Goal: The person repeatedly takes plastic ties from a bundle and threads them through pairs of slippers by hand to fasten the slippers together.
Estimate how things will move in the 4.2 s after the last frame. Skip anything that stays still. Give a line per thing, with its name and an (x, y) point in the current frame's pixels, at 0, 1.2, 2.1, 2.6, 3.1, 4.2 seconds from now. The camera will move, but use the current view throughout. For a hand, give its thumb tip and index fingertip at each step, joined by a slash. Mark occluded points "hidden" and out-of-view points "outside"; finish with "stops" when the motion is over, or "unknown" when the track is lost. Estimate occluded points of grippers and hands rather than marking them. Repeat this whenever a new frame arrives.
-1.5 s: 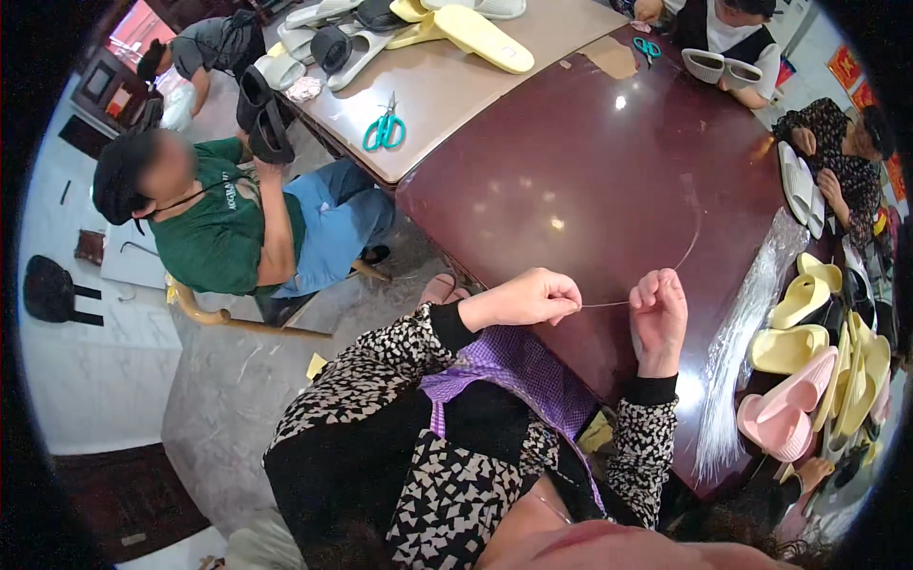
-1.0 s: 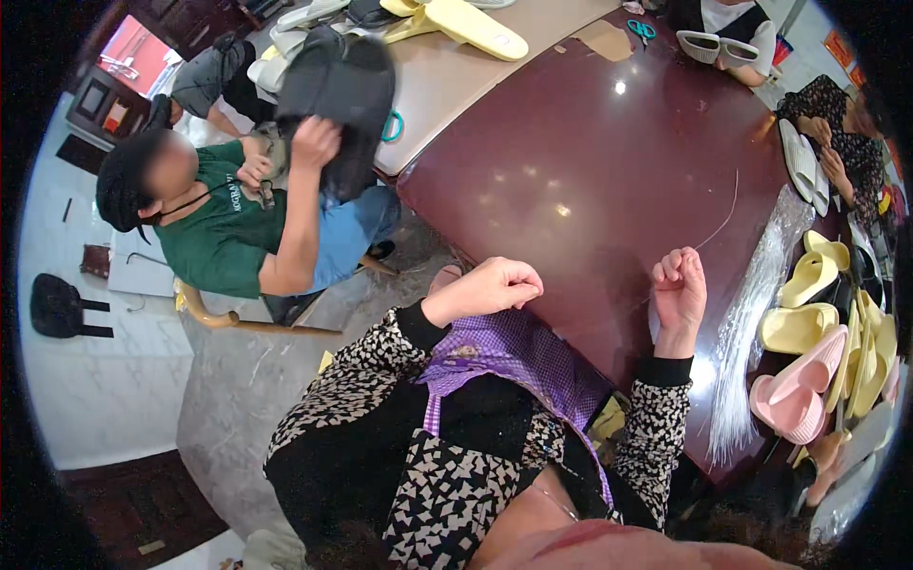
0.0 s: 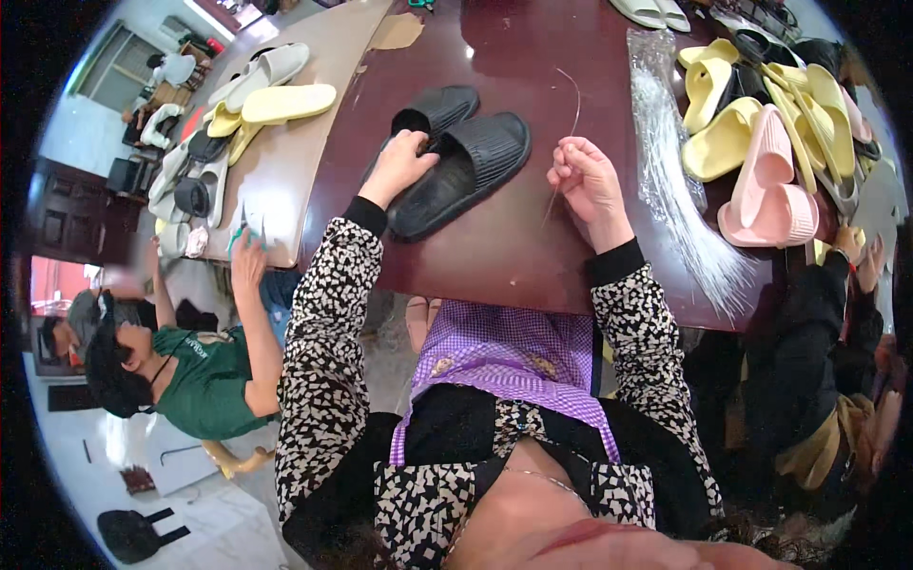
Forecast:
clear plastic tie: (569, 145) (567, 181) (574, 275) (545, 200) (527, 183) (479, 122)
black slipper: (425, 125) (483, 168) stops
black slipper: (462, 174) (547, 189) stops
left hand: (436, 159)/(425, 143) (540, 234)/(541, 235) (530, 275)/(540, 268) (511, 198)/(512, 196) (492, 181)/(491, 182) (486, 171)/(487, 165)
right hand: (570, 145)/(564, 142) (569, 176)/(565, 179) (585, 247)/(587, 257) (560, 189)/(558, 195) (559, 176)/(558, 187) (488, 109)/(487, 107)

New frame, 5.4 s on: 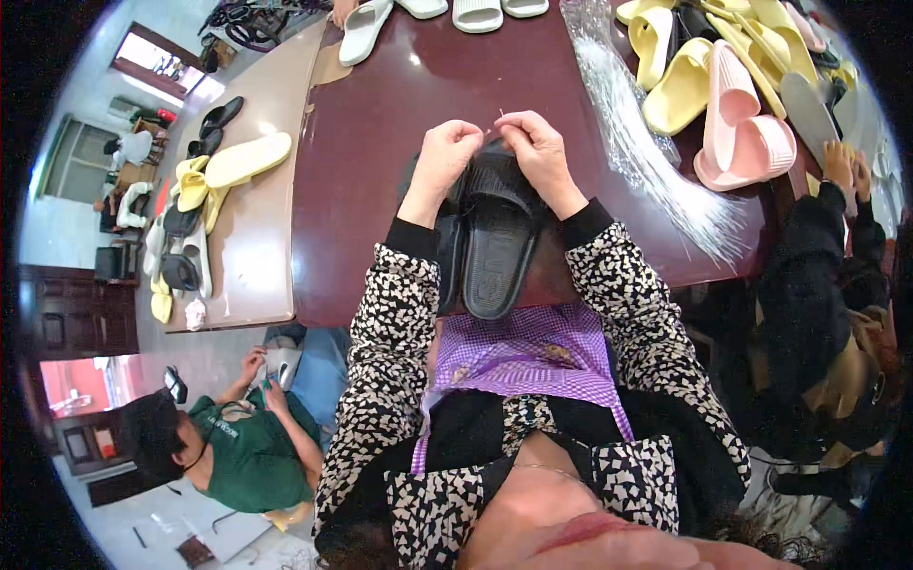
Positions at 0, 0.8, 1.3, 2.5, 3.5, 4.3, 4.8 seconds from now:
clear plastic tie: (492, 131) (479, 128) (482, 125) (486, 137) (508, 116) hidden hidden
black slipper: (445, 228) (448, 223) (450, 223) (450, 227) (491, 200) hidden hidden
black slipper: (499, 228) (497, 225) (499, 226) (498, 230) (560, 170) hidden hidden
left hand: (482, 134)/(484, 134) (473, 123)/(476, 126) (475, 123)/(475, 123) (479, 134)/(482, 131) (411, 169)/(419, 163) (433, 168)/(438, 163) (428, 174)/(431, 167)
right hand: (503, 130)/(498, 125) (494, 139)/(494, 134) (498, 134)/(497, 130) (497, 139)/(495, 135) (523, 173)/(540, 176) (723, 182)/(722, 176) (704, 190)/(703, 180)

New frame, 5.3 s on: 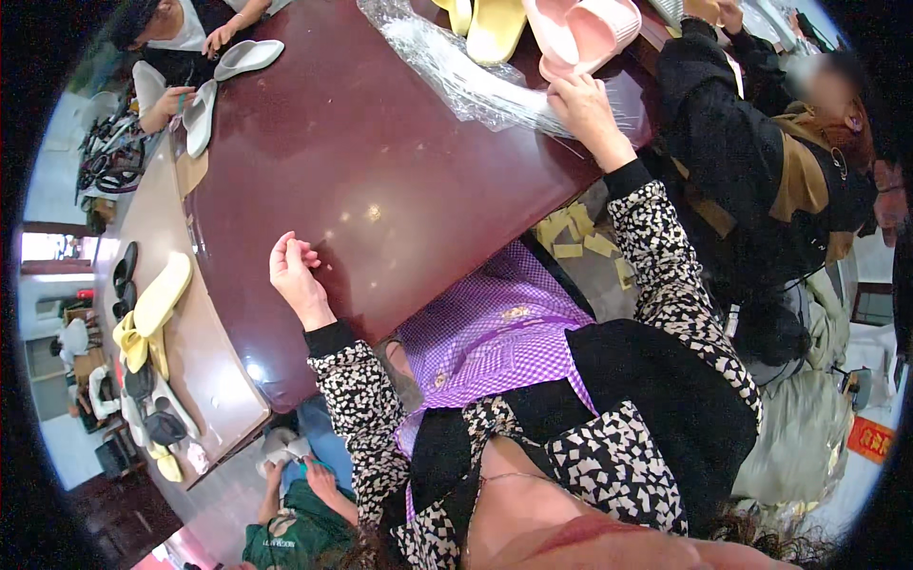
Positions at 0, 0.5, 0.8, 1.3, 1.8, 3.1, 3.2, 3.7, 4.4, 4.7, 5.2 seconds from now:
clear plastic tie: hidden hidden hidden hidden (510, 121) hidden hidden (297, 260) (301, 266) (298, 271) (412, 210)
right hand: (551, 99)/(550, 90) (511, 102)/(513, 96) (517, 101)/(515, 96) (510, 104)/(506, 100) (517, 127)/(514, 122) (531, 105)/(528, 102) (529, 104)/(527, 101) (537, 102)/(534, 99) (538, 103)/(535, 99) (533, 106)/(531, 106) (574, 97)/(574, 97)

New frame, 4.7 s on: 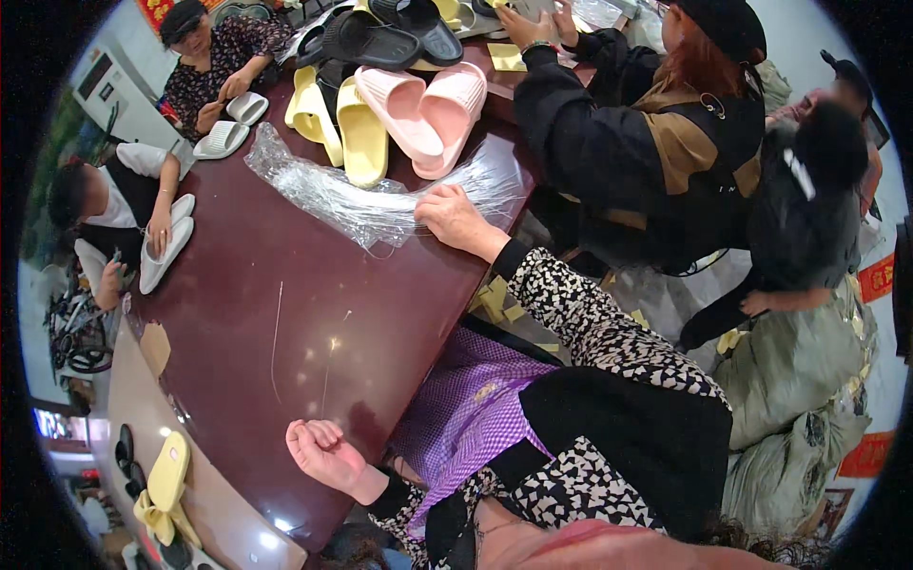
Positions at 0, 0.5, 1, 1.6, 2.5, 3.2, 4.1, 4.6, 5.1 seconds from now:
clear plastic tie: (292, 423) (357, 351) (401, 293) (388, 294) (405, 375) (408, 384) (387, 352) (381, 346) (378, 340)
left hand: (295, 427)/(300, 422) (352, 354)/(363, 357) (392, 288)/(403, 310) (381, 293)/(390, 315) (413, 430)/(411, 424) (400, 434)/(397, 437) (390, 466)/(370, 465) (387, 477)/(370, 477) (384, 471)/(369, 471)
right hand: (423, 219)/(421, 219) (458, 189)/(457, 188) (450, 184)/(453, 188) (447, 189)/(452, 190) (445, 344)/(430, 350) (377, 350)/(385, 366) (383, 344)/(384, 359) (379, 338)/(373, 352) (377, 332)/(370, 345)

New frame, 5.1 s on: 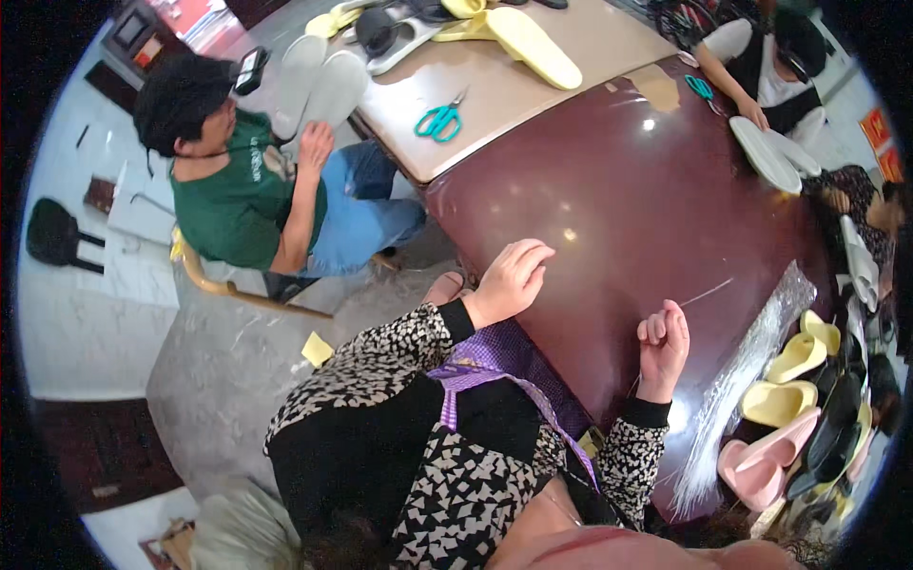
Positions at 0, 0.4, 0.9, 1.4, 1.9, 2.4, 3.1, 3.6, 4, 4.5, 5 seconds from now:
clear plastic tie: (671, 311) (678, 304) (690, 296) (680, 298) (675, 296) (665, 304) (666, 302) (677, 296) (703, 278) (683, 288) (664, 314)
left hand: (540, 265)/(549, 251) (543, 255)/(552, 240) (729, 184)/(757, 57) (706, 229)/(749, 53) (638, 239)/(658, 198) (561, 270)/(572, 260) (568, 271)/(573, 268) (577, 264)/(582, 264) (602, 252)/(605, 252) (616, 263)/(623, 259) (609, 285)/(615, 286)
right hand: (678, 312)/(668, 300) (686, 306)/(675, 298) (692, 298)/(683, 290) (688, 296)/(678, 288) (682, 296)/(675, 284) (673, 308)/(664, 298) (674, 306)/(666, 295) (682, 299)/(673, 288) (700, 285)/(694, 273) (688, 288)/(685, 284) (707, 318)/(705, 314)

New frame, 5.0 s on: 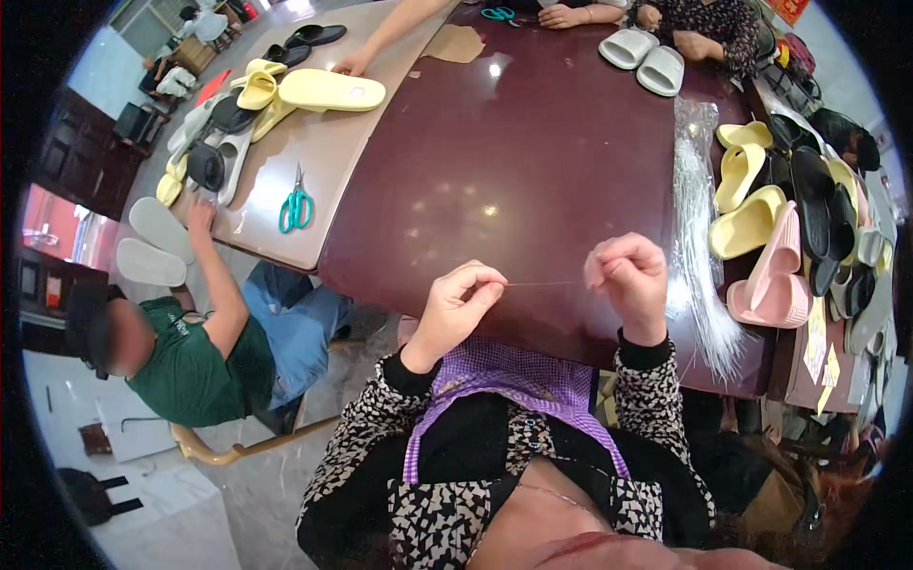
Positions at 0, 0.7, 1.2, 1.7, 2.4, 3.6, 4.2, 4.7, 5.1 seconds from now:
clear plastic tie: (564, 282) (541, 271) (540, 268) (577, 255) (625, 217) (655, 231) (618, 325) (613, 301) (621, 251)
left hand: (498, 288)/(505, 284) (487, 268)/(485, 267) (480, 262)/(476, 263) (460, 278)/(458, 263) (436, 230)/(431, 210) (616, 246)/(615, 244) (590, 328)/(600, 322) (585, 303)/(586, 300) (587, 249)/(586, 248)
right hand: (607, 259)/(601, 257) (568, 239)/(559, 243) (570, 245)/(559, 248) (578, 249)/(566, 250) (632, 209)/(621, 203) (659, 230)/(657, 226) (639, 297)/(636, 298) (636, 284)/(636, 288) (656, 235)/(653, 235)

